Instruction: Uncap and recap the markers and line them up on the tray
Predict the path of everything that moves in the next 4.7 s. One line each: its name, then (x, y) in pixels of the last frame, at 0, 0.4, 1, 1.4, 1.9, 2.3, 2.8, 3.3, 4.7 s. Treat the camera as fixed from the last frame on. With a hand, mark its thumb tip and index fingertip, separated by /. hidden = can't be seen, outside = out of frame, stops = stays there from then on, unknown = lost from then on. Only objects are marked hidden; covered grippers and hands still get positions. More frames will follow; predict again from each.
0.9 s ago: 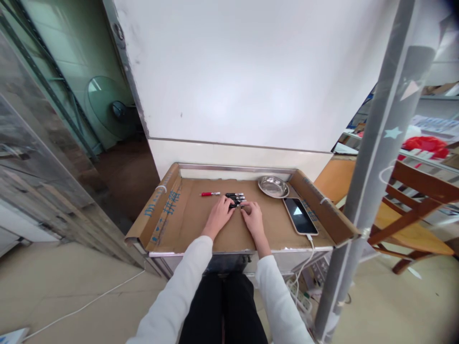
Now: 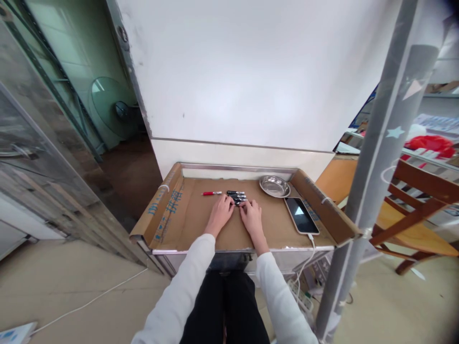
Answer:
red marker: (212, 193) (216, 193) (235, 202) (239, 205) (242, 203) (236, 204) (234, 203) (239, 211) (235, 208)
left hand: (232, 205)/(232, 204) (219, 200)/(217, 189) (230, 206)/(233, 202) (231, 205)/(231, 198) (238, 211)/(242, 199) (233, 206)/(234, 201) (229, 203)/(230, 200) (233, 213)/(236, 210) (227, 209)/(230, 208)

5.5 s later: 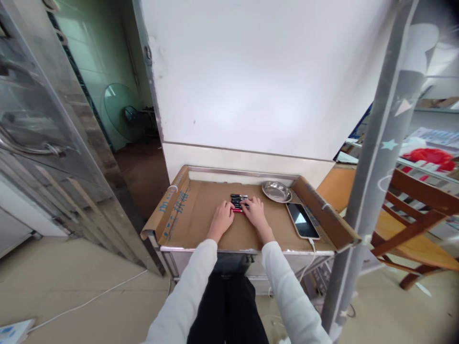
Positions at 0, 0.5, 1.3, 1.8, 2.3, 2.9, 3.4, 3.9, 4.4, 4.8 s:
left hand: (231, 211)/(235, 210) (231, 211)/(234, 210) (232, 211)/(235, 207) (232, 212)/(236, 208) (232, 212)/(235, 208) (233, 208)/(234, 202) (236, 215)/(239, 212) (236, 213)/(236, 214) (234, 212)/(234, 211) (222, 207)/(220, 201)
right hand: (244, 205)/(242, 205) (245, 206)/(244, 206) (242, 206)/(237, 204) (242, 205)/(237, 205) (242, 204)/(241, 202) (241, 214)/(240, 213) (241, 214)/(239, 212) (249, 216)/(244, 212) (244, 213)/(241, 210) (261, 213)/(260, 208)

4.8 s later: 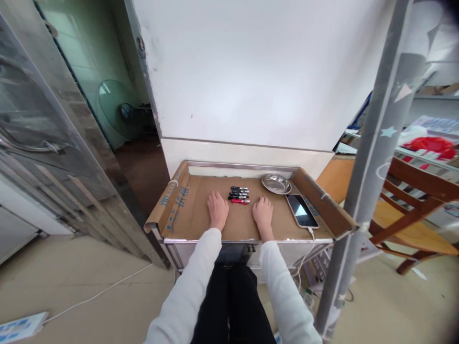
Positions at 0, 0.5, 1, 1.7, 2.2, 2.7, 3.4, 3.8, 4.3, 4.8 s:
left hand: (221, 200)/(220, 194) (223, 201)/(220, 195) (223, 201)/(221, 195) (238, 207)/(236, 205) (236, 198)/(236, 196) (236, 197)/(238, 196) (240, 201)/(240, 200) (240, 200)/(240, 202) (241, 202)/(242, 199) (242, 202)/(242, 198)
right hand: (259, 204)/(259, 200) (259, 204)/(258, 202) (258, 204)/(258, 203) (244, 205)/(244, 204) (246, 204)/(245, 203) (245, 207)/(242, 205) (248, 200)/(246, 200) (248, 201)/(244, 200) (244, 203)/(241, 201) (244, 204)/(240, 203)

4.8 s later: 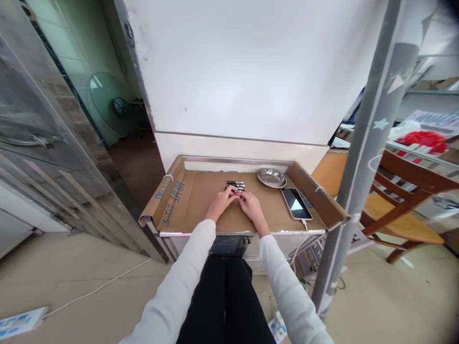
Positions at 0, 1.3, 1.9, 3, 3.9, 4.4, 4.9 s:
red marker: (237, 194) (234, 192) (216, 187) (209, 189) stops
left hand: (237, 196)/(238, 192) (235, 194)/(235, 190) (216, 189)/(218, 188) (234, 197)/(234, 195) (234, 196)/(236, 192) (235, 197)/(234, 193) (236, 195)/(237, 192)
right hand: (239, 198)/(236, 196) (249, 193)/(246, 190) (245, 198)/(238, 192) (241, 196)/(240, 196) (240, 197)/(237, 195) (251, 194)/(249, 194) (252, 193)/(250, 192)

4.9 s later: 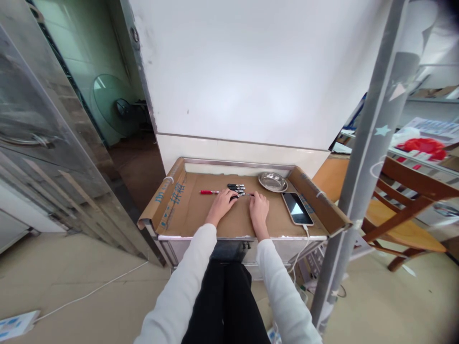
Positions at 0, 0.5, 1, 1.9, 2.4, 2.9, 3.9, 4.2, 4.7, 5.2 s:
black marker: (235, 197) (222, 193) (215, 195) stops
left hand: (236, 199)/(238, 196) (227, 196)/(229, 190) (212, 197)/(215, 193) (237, 196)/(237, 196) (237, 197)/(239, 197) (238, 195)/(240, 193) (234, 195)/(240, 187) (238, 199)/(238, 190) (242, 200)/(239, 198) (239, 196)/(240, 195)
right hand: (253, 197)/(251, 196) (245, 201)/(248, 184) (246, 200)/(244, 193) (246, 199)/(247, 199) (247, 198)/(247, 199) (246, 197)/(245, 198) (247, 196)/(244, 195) (252, 196)/(249, 195) (251, 197)/(249, 196) (247, 197)/(245, 196)

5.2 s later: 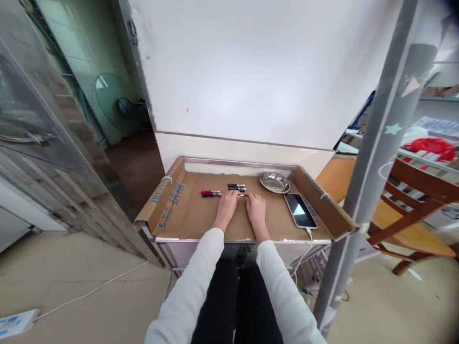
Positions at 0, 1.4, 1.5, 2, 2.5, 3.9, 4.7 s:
black marker: (239, 195) (208, 193) stops
black marker: (237, 188) (237, 188) (237, 188) (238, 188) (239, 190) (241, 198) (241, 192)
left hand: (239, 197)/(241, 195) (216, 196)/(217, 188) (217, 195)/(218, 187) (234, 193)/(234, 191) (236, 193)/(236, 193) (244, 199)/(243, 196) (240, 195)/(242, 191)

